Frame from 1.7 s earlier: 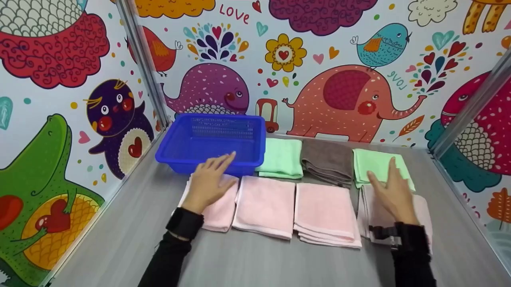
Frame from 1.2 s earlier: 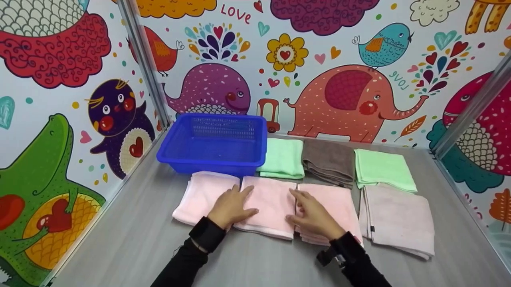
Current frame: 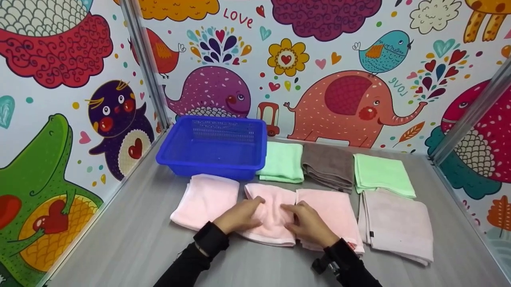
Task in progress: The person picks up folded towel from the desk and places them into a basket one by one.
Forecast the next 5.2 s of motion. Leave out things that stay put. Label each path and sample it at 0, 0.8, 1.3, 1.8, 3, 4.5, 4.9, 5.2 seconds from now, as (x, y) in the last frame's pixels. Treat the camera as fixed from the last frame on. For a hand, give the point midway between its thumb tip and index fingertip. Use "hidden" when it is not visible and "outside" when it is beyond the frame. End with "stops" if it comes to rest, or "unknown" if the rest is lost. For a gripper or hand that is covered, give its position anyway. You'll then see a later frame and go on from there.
pink folded towel: (271, 214) (273, 198) (263, 164) (248, 139) (237, 151) (240, 154) (235, 153) (235, 153)
left hand: (262, 216) (264, 198) (253, 168) (238, 140) (226, 161) (225, 150) (205, 183) (206, 191)
right hand: (284, 219) (286, 206) (279, 174) (261, 146) (250, 162) (254, 152) (270, 162) (283, 173)

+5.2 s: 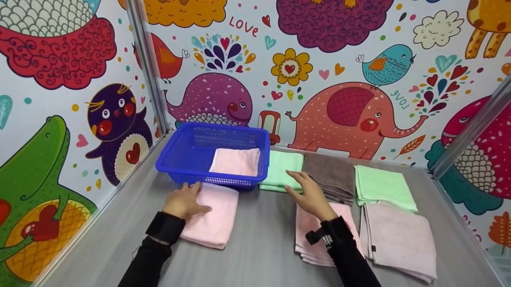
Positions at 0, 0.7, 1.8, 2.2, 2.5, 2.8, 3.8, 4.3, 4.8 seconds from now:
pink folded towel: (213, 215) (230, 221) (263, 230) (264, 230) (264, 220) (265, 205) (244, 148) (239, 154) (238, 158)
left hand: (205, 200) (223, 205) (252, 221) (252, 222) (252, 212) (252, 199) (231, 151) (225, 160) (228, 167)
right hand: (284, 183) (270, 189) (272, 223) (272, 220) (273, 211) (275, 201) (255, 147) (249, 157) (250, 166)

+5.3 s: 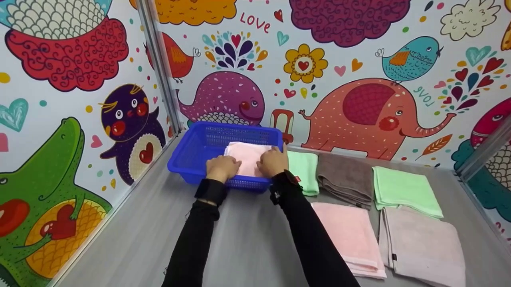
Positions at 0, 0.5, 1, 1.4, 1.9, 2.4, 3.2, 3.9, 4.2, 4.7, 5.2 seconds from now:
light green folded towel: (303, 171) (303, 171) (303, 171) (303, 171) (303, 171) (294, 174) (287, 201) (283, 227) (282, 228) (287, 228) (290, 227)
left hand: (238, 165) (251, 169) (251, 178) (250, 180) (250, 180) (250, 180) (250, 179) (253, 176) (256, 190) (281, 227) (284, 228)
right hand: (260, 165) (262, 160) (265, 168) (271, 173) (288, 183) (283, 197) (278, 230) (277, 260) (298, 221) (297, 230) (297, 228)

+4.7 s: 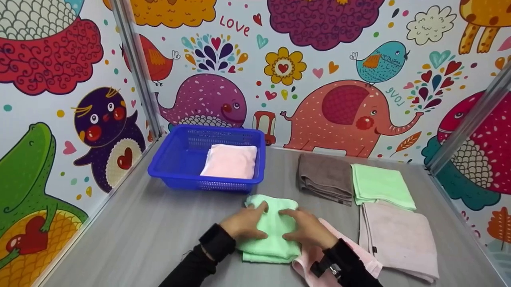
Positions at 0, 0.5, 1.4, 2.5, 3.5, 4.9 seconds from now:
light green folded towel: (272, 228) (274, 226) (270, 183) (235, 151) (234, 158) (234, 158)
left hand: (266, 227) (269, 227) (258, 190) (220, 157) (226, 169) (232, 170)
right hand: (282, 229) (281, 227) (280, 185) (247, 158) (249, 166) (294, 206)

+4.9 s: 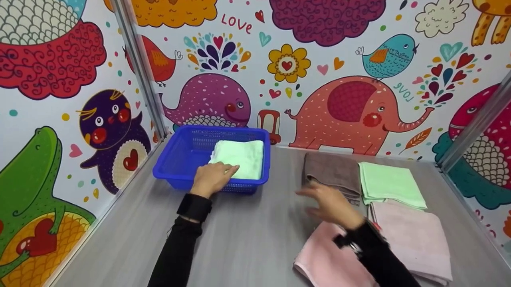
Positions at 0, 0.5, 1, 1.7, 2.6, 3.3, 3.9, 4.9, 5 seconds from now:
pink folded towel with red tag: (333, 257) (339, 257) (329, 247) (291, 241) (290, 241) (292, 242) (284, 202) (244, 149) (244, 150)
left hand: (236, 170) (236, 170) (236, 170) (237, 165) (276, 224) (279, 233) (269, 197) (223, 152) (222, 153)
right hand: (300, 206) (331, 244) (333, 231) (303, 233) (299, 228) (296, 227) (298, 195) (254, 156) (254, 159)

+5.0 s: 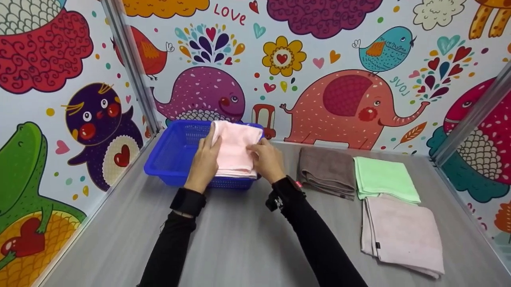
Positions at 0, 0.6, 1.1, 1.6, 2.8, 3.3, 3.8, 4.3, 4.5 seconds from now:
pink folded towel with red tag: (236, 149) (235, 154) (233, 154) (234, 154) (280, 157) stops
pale mauve folded towel: (402, 234) (402, 234) (402, 234) (402, 234) (402, 234) (401, 231) (398, 231) (384, 232) (372, 235)
blue plastic basket: (198, 154) (198, 154) (198, 154) (198, 154) (210, 154) (239, 155) (257, 155) (261, 156) (262, 155)
left hand: (216, 148) (217, 158) (225, 167) (224, 165) (162, 157) (191, 154) (207, 155) (212, 155) (212, 155)
right hand: (248, 155) (249, 159) (247, 158) (255, 169) (357, 190) (411, 220) (407, 220) (397, 223) (383, 222)

